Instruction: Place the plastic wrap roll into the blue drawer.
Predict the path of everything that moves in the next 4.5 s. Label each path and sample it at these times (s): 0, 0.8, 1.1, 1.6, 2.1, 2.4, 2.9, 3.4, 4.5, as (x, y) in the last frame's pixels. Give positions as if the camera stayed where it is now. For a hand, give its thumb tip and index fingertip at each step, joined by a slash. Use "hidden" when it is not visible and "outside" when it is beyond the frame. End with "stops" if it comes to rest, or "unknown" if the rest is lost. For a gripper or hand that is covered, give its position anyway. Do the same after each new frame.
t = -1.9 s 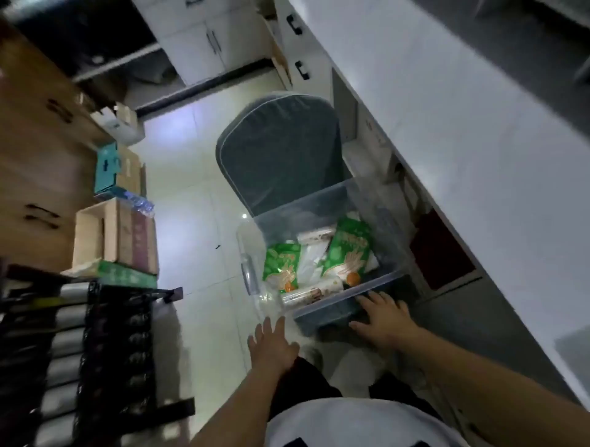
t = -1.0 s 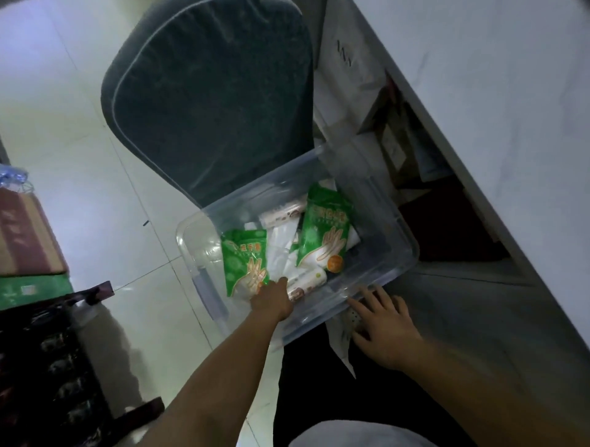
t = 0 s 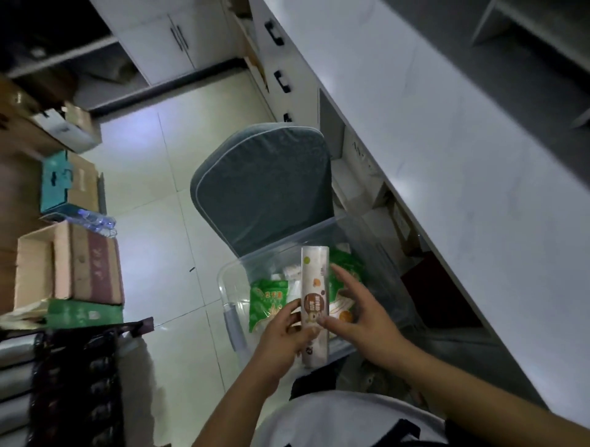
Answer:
white printed plastic wrap roll: (314, 304) (376, 341) (372, 336) (375, 342) (367, 335) (394, 365) outside hidden outside
white printed plastic wrap roll: (304, 268) (304, 268) (304, 268) (308, 268) (313, 270) (325, 309) outside outside outside
left hand: (316, 326)/(310, 298) (302, 319)/(307, 313) (300, 292)/(299, 282) (312, 277)/(307, 262) (313, 292)/(306, 280) (331, 330)/(319, 295) outside outside outside
right hand: (320, 318)/(332, 267) (364, 348)/(352, 310) (365, 359)/(352, 320) (374, 353)/(367, 323) (366, 341)/(370, 313) (389, 372)/(397, 337) outside unknown

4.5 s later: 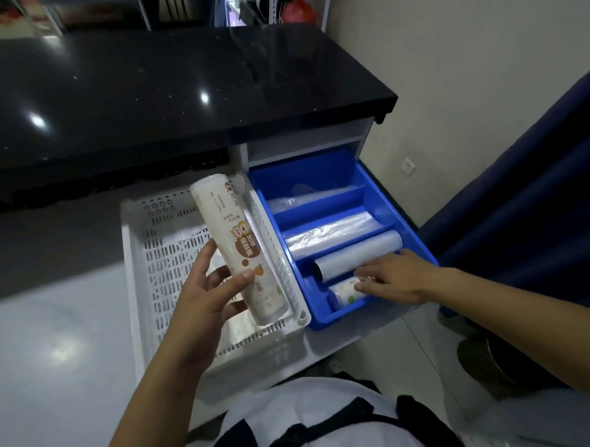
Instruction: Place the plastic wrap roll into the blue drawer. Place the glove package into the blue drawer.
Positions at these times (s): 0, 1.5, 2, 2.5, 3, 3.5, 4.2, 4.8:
white printed plastic wrap roll: (361, 288) (374, 285) (374, 285) (374, 285) hidden hidden hidden hidden
white printed plastic wrap roll: (240, 249) (382, 255) (364, 266) (347, 263) (347, 263) hidden hidden hidden
left hand: (249, 279)/(224, 236) (372, 238)/(355, 210) (329, 237)/(340, 256) (359, 240)/(326, 231) outside outside outside outside
right hand: (358, 282)/(362, 283) (409, 255)/(409, 216) (378, 266)/(367, 232) (385, 264)/(371, 230) outside outside outside outside

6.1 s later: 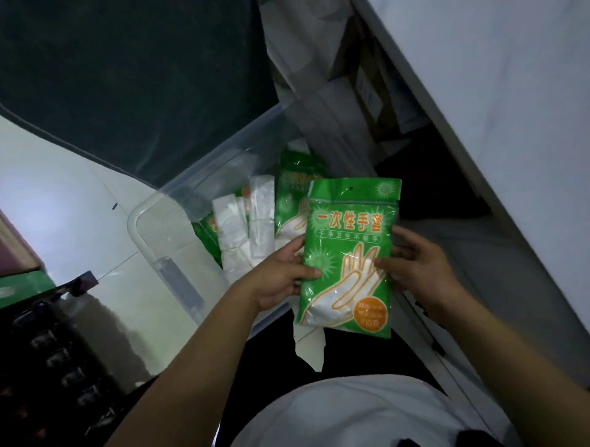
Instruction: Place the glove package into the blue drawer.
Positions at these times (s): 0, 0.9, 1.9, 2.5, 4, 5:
green disposable glove package: (348, 256) (370, 257) outside outside outside hidden
green disposable glove package: (297, 192) (302, 197) (310, 173) (579, 314) outside hidden
left hand: (320, 277)/(322, 239) (289, 205)/(279, 204) (289, 203)/(279, 182) (466, 278)/(467, 225) outside outside
right hand: (374, 264)/(376, 230) (387, 276)/(395, 248) outside outside outside outside

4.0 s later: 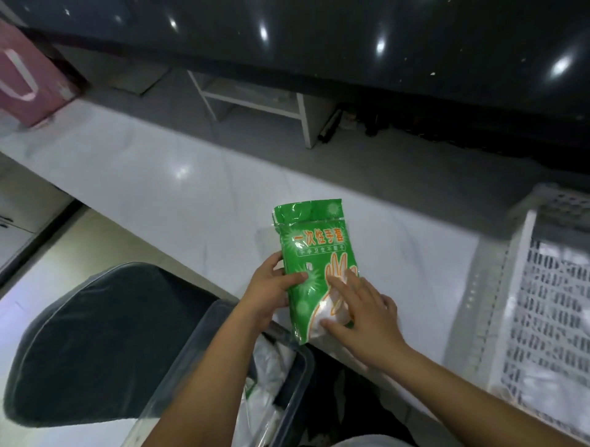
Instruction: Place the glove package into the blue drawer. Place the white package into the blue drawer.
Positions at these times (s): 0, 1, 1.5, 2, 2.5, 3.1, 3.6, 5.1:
green disposable glove package: (312, 263) outside outside outside outside outside outside hidden
green disposable glove package: (317, 268) outside hidden outside outside outside outside hidden
left hand: (307, 278)/(299, 255) outside outside outside outside outside outside outside
right hand: (320, 320)/(328, 272) outside unknown

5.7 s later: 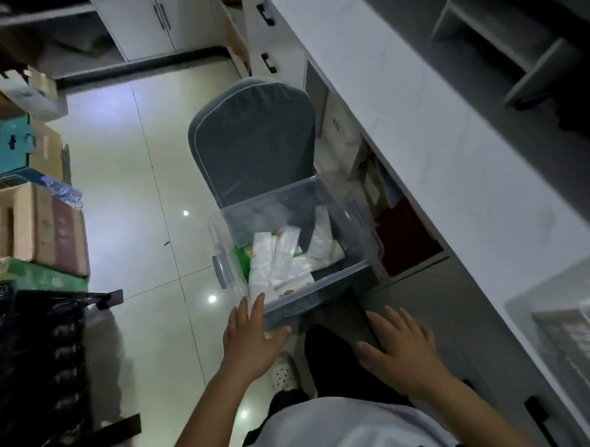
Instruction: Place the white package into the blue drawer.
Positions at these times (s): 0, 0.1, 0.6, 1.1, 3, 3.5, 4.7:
white bundle of folded plastic bags: (284, 253) (284, 253) (284, 253) (284, 252) (267, 259) (261, 206) (349, 256)
white bundle of folded plastic bags: (321, 235) (321, 235) (321, 235) (321, 235) (308, 244) (264, 200) (354, 255)
left hand: (289, 324)/(259, 289) (282, 310)/(253, 279) (281, 266)/(263, 249) (283, 258)/(272, 254) (265, 255)/(264, 252) (252, 195)/(253, 188) (346, 217)/(350, 199)
right hand: (360, 340)/(368, 308) (345, 309)/(351, 283) (309, 267)/(311, 252) (305, 269)/(309, 264) (308, 247)/(312, 243) (272, 219)/(270, 207) (354, 289)/(355, 256)

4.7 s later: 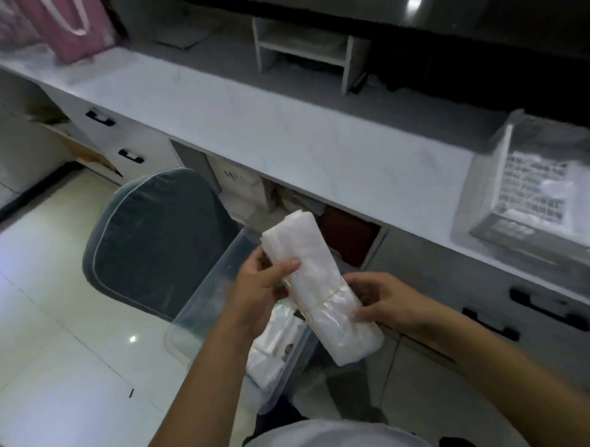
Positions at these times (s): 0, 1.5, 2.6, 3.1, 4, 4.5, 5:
white bundle of folded plastic bags: (321, 289) outside outside outside outside hidden hidden
white bundle of folded plastic bags: (324, 287) outside outside outside outside hidden hidden
left hand: (298, 264)/(289, 244) outside outside outside outside (477, 350)/(415, 323) (347, 405)/(304, 380)
right hand: (346, 319)/(327, 288) outside outside outside outside (544, 344)/(488, 303) (398, 365)/(375, 328)

